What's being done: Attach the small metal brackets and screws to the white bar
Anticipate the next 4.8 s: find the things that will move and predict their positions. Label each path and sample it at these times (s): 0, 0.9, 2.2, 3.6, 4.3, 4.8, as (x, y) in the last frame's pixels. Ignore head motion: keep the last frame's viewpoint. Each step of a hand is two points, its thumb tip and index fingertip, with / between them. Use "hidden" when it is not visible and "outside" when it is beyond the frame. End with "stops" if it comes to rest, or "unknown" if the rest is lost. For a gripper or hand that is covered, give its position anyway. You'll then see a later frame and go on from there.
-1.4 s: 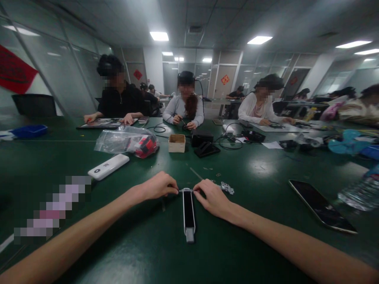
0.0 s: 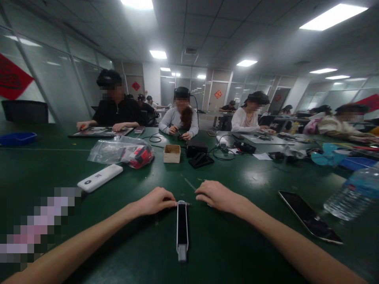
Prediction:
left hand: (177, 205)/(176, 207) (173, 201)/(174, 198) (171, 211)/(171, 209) unknown
right hand: (198, 198)/(196, 197) (212, 192)/(211, 195) (188, 208)/(188, 206) (192, 209)/(188, 207) (189, 212)/(187, 208) (188, 212)/(186, 209)

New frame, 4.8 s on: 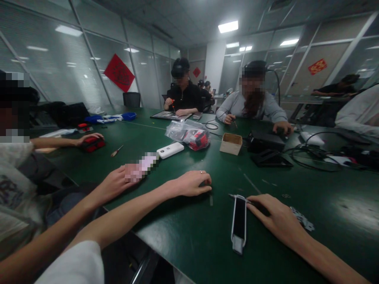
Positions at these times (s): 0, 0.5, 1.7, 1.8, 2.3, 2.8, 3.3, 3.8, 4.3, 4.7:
right hand: (249, 206)/(245, 202) (250, 206)/(245, 202) (249, 205)/(245, 202) (249, 205)/(245, 202) (248, 204)/(245, 201) (250, 204)/(247, 201) (250, 204)/(248, 201) (250, 203)/(248, 201) (295, 191)/(290, 190) (298, 194)/(290, 192)

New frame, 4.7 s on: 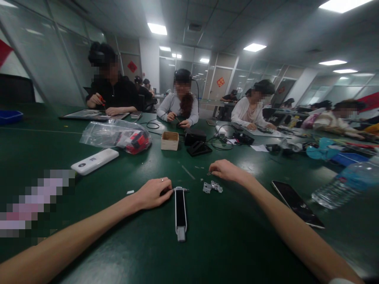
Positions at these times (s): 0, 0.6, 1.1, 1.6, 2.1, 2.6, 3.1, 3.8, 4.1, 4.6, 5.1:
left hand: (172, 191)/(170, 193) (172, 192)/(170, 193) (172, 192)/(170, 193) (171, 191)/(172, 187) (180, 192)/(177, 191) (177, 199)/(180, 195) (166, 192)/(169, 190) (172, 193)/(173, 193) (174, 193)/(175, 192) (174, 194)/(173, 189) (173, 193)/(173, 188)
right hand: (214, 173)/(211, 173) (219, 186)/(220, 184) (224, 192)/(224, 189) (202, 181)/(202, 183) (181, 189)/(179, 191) (179, 193)/(181, 193) (189, 192)/(186, 190) (187, 192)/(187, 193) (187, 192)/(186, 193) (222, 181)/(221, 182) (223, 181)/(222, 184)

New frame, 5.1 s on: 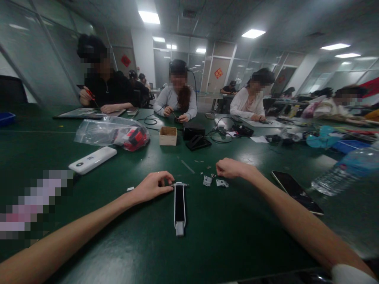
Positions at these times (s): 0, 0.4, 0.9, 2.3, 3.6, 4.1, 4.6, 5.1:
left hand: (173, 188)/(173, 183) (174, 177)/(175, 175) (177, 186)/(179, 183) (173, 188)/(174, 187) (173, 188)/(172, 187) (174, 188)/(173, 188) (172, 190)/(172, 187) (170, 190)/(170, 183)
right hand: (223, 174)/(222, 177) (188, 178)/(186, 180) (182, 183)/(183, 180) (187, 188)/(189, 188) (193, 185)/(195, 183) (218, 176)/(217, 176) (220, 176)/(219, 179) (216, 170)/(215, 173)

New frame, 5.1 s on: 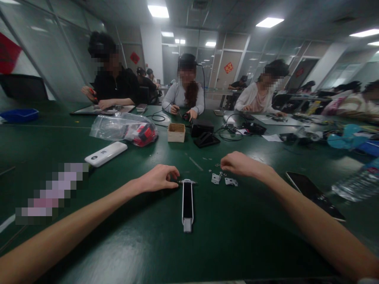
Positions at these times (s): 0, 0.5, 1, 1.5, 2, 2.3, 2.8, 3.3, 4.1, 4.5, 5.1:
left hand: (178, 185)/(179, 179) (189, 180)/(191, 181) (188, 181)/(189, 180) (177, 183)/(178, 182) (177, 185)/(178, 184) (178, 185)/(178, 184) (179, 184)/(179, 182) (180, 184)/(180, 182) (180, 184)/(181, 179) (178, 176)/(177, 170) (178, 181)/(178, 175)
right hand: (225, 168)/(224, 170) (191, 180)/(187, 181) (192, 180)/(192, 175) (193, 186)/(194, 184) (195, 185)/(194, 183) (194, 185)/(195, 184) (194, 186)/(195, 184) (195, 186)/(197, 180) (228, 175)/(227, 177) (230, 177)/(227, 178) (225, 168)/(221, 170)

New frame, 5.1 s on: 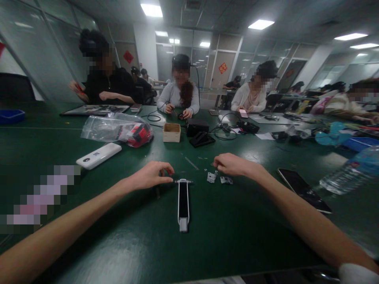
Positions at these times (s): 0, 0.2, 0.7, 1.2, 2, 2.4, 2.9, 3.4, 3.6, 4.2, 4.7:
left hand: (173, 181)/(173, 176) (173, 184)/(173, 181) (173, 184)/(173, 184) stops
right hand: (219, 167)/(217, 169) (220, 162)/(215, 164) (213, 158)/(211, 160) (203, 183)/(200, 183) (191, 185)/(190, 183) (191, 185)/(190, 180) (189, 187)/(188, 181) stops

